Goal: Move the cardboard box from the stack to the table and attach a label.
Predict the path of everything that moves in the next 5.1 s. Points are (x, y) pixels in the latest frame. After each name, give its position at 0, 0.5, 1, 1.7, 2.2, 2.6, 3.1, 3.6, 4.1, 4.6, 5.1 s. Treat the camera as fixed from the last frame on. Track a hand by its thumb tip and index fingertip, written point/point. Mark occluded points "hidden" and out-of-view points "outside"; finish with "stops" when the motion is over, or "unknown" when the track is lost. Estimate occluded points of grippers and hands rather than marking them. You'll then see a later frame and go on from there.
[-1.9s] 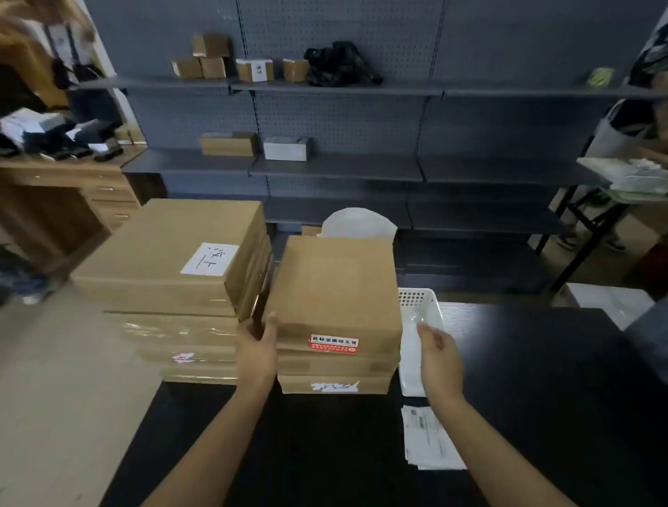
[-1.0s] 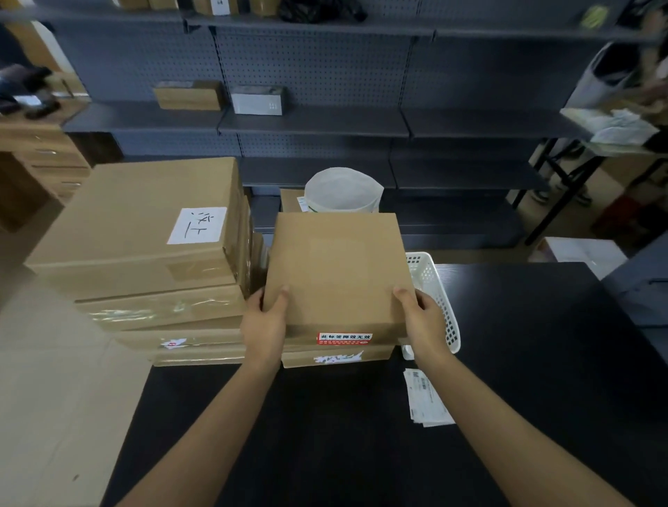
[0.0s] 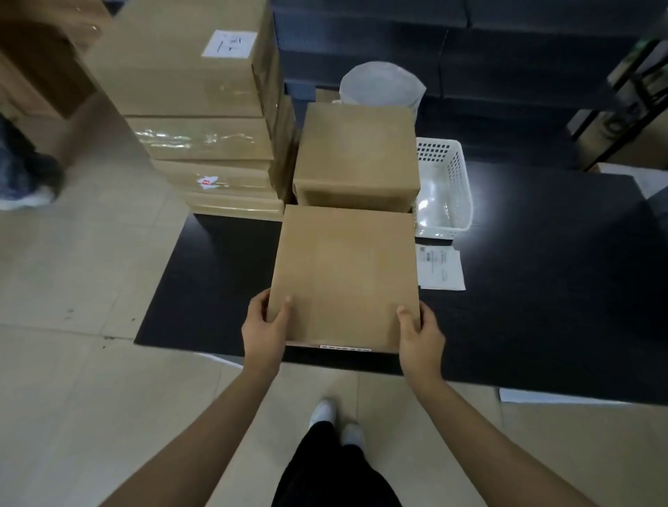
white shipping label: hidden hidden hidden hidden hidden hidden (441, 264) (446, 227) (351, 226) (320, 241) (336, 242)
left hand: (288, 297)/(274, 287) (295, 305)/(279, 295) (303, 293)/(289, 265) (405, 245)/(399, 234) (419, 241)/(414, 236) (418, 239)/(414, 235) (418, 238)/(414, 239) (429, 211)/(417, 206) (327, 208)/(328, 208) (297, 231)/(292, 226) (350, 252)/(353, 250)
right hand: (404, 305)/(413, 298) (395, 314)/(406, 308) (395, 304)/(405, 300) (448, 289)/(457, 285) (432, 271)/(464, 271) (437, 275)/(469, 270) (464, 267)/(466, 265) (456, 222)/(457, 215) (377, 225)/(372, 230) (346, 257)/(339, 259) (352, 257)/(343, 259)

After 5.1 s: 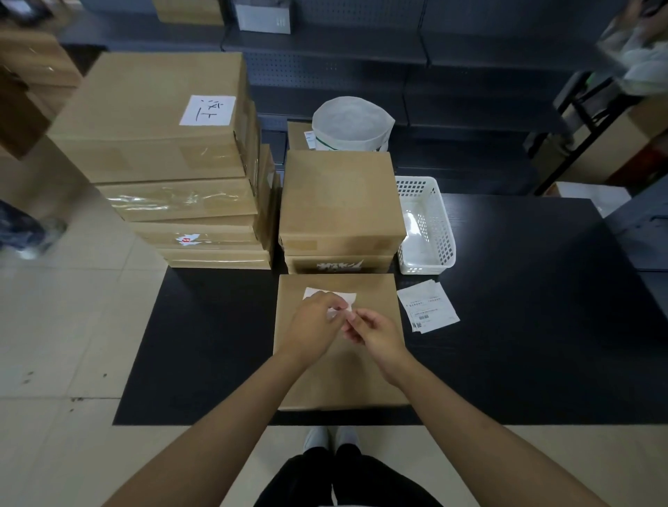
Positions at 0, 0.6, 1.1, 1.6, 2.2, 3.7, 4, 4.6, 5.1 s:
white shipping label: (330, 299) (344, 307) (343, 292) (333, 258) (408, 237) (350, 306) (349, 324) (346, 326) (345, 331)
label backing paper: hidden hidden (376, 305) (423, 311) (425, 231) (420, 238) stops
left hand: (345, 308)/(348, 305) (345, 304)/(345, 303) (314, 277)/(316, 279) (323, 259)/(325, 258) (396, 235)/(399, 237) (322, 300)/(306, 301) (315, 311)/(312, 324) (326, 319)/(318, 328) (327, 322)/(315, 331)
right hand: (348, 313)/(339, 316) (356, 314)/(350, 313) (400, 314)/(388, 312) (443, 309)/(445, 309) (443, 231)/(439, 230) (379, 296)/(374, 315) (373, 307)/(371, 326) (369, 313)/(371, 331) (367, 327)/(374, 332)

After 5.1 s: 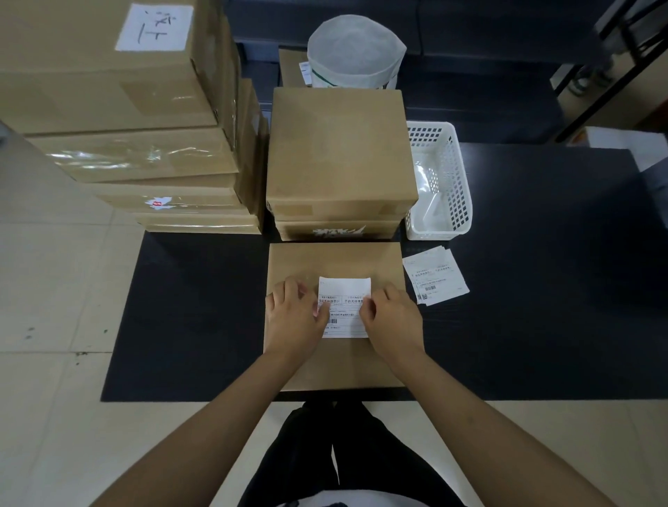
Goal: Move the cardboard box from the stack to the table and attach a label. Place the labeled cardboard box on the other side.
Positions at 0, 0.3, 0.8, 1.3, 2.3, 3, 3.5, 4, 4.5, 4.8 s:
cardboard box with red sticker: (337, 316) (337, 316) (337, 316) (337, 316) (337, 316) (337, 316) (339, 313) (338, 313) (351, 329) (443, 352)
white shipping label: (344, 307) (344, 307) (342, 310) (341, 308) (346, 304) (346, 304) (346, 304) (345, 307) (360, 322) (456, 346)
left hand: (324, 299)/(311, 308) (325, 300)/(308, 296) (337, 310)/(332, 284) (324, 308)/(306, 275) (330, 331)/(313, 296) (329, 342)/(306, 307) (285, 326)/(253, 305) (283, 333)/(268, 328) (295, 354)/(277, 347) (395, 381)/(369, 369)
right hand: (368, 303)/(376, 309) (368, 295)/(377, 297) (345, 311)/(347, 282) (347, 310)/(373, 274) (349, 327)/(369, 289) (356, 336)/(383, 298) (390, 320)/(424, 302) (392, 323)/(407, 324) (411, 339)/(423, 339) (512, 367)/(512, 362)

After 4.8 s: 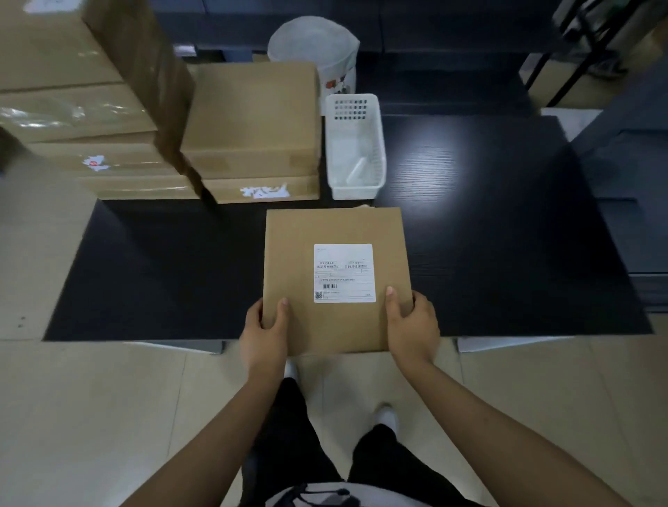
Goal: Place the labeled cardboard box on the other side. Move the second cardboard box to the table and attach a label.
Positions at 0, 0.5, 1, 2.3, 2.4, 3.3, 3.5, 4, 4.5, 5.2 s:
cardboard box with red sticker: (336, 280) (443, 270) (469, 200) (442, 134) (445, 131) (446, 136) stops
white shipping label: (344, 273) (450, 263) (475, 194) (449, 125) stops
left hand: (281, 299)/(267, 296) (391, 280)/(371, 277) (431, 201)/(409, 207) (416, 132)/(396, 121) (418, 130)/(405, 115) (376, 216)/(365, 204) (332, 231)/(321, 219) (224, 232)/(220, 214) (196, 140)/(182, 123) (197, 109)/(185, 118)
right hand: (392, 287)/(405, 292) (505, 283)/(510, 291) (531, 200)/(528, 216) (493, 124)/(510, 125) (498, 127)/(509, 118) (436, 213)/(431, 195) (395, 226)/(390, 204) (285, 240)/(286, 221) (289, 156)/(293, 146) (291, 111)/(317, 117)

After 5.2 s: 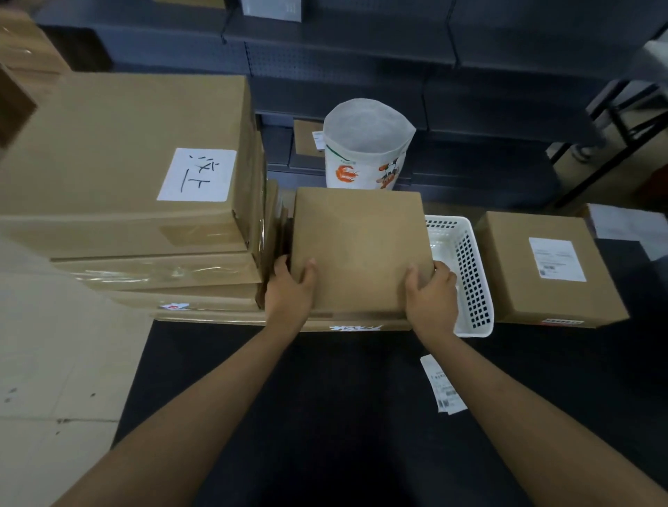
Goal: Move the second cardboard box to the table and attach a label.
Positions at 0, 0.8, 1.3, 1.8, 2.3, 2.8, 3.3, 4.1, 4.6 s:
plain cardboard box: (360, 252) (388, 332) (362, 418) (356, 426) (357, 436) stops
stack of shipping labels: (441, 386) (441, 386) (441, 386) (441, 386) (441, 386) (441, 386) (441, 386) (452, 371) (457, 374)
left hand: (310, 258)/(285, 255) (330, 371)/(303, 349) (307, 460)/(284, 434) (305, 461)/(279, 434) (353, 458)/(344, 411) (475, 428)/(465, 389) (488, 413)/(481, 381) (466, 405)/(458, 375) (476, 408)/(467, 379)
right hand: (414, 264)/(434, 265) (466, 379)/(487, 365) (427, 461)/(448, 442) (415, 465)/(438, 447) (466, 473)/(480, 451) (539, 441)/(541, 417) (539, 421)/(538, 399) (490, 395)/(493, 381) (493, 395)/(489, 391)

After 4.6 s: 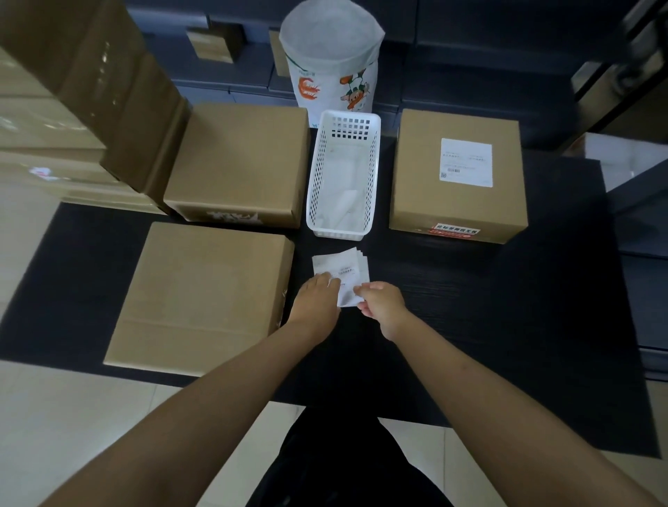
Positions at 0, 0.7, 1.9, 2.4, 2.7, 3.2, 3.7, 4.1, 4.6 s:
white shipping label: (343, 278) (352, 277) (151, 251) (154, 268) (154, 271) (151, 277) (123, 247) (128, 223) (244, 169)
label backing paper: hidden hidden hidden hidden hidden hidden (246, 269) (256, 275) (325, 217)
left hand: (337, 300)/(338, 275) (364, 274)/(359, 267) (152, 261)/(166, 242) (152, 280)/(163, 255) (149, 283)/(152, 276) (134, 263)/(137, 262) (71, 236)/(77, 231) (98, 221)/(106, 215) (219, 171)/(221, 168)
right hand: (356, 289)/(358, 288) (364, 275)/(352, 275) (158, 263)/(137, 261) (164, 276)/(153, 278) (161, 280)/(148, 284) (176, 271)/(169, 273) (277, 285)/(263, 287) (283, 270)/(261, 275) (339, 189)/(335, 196)

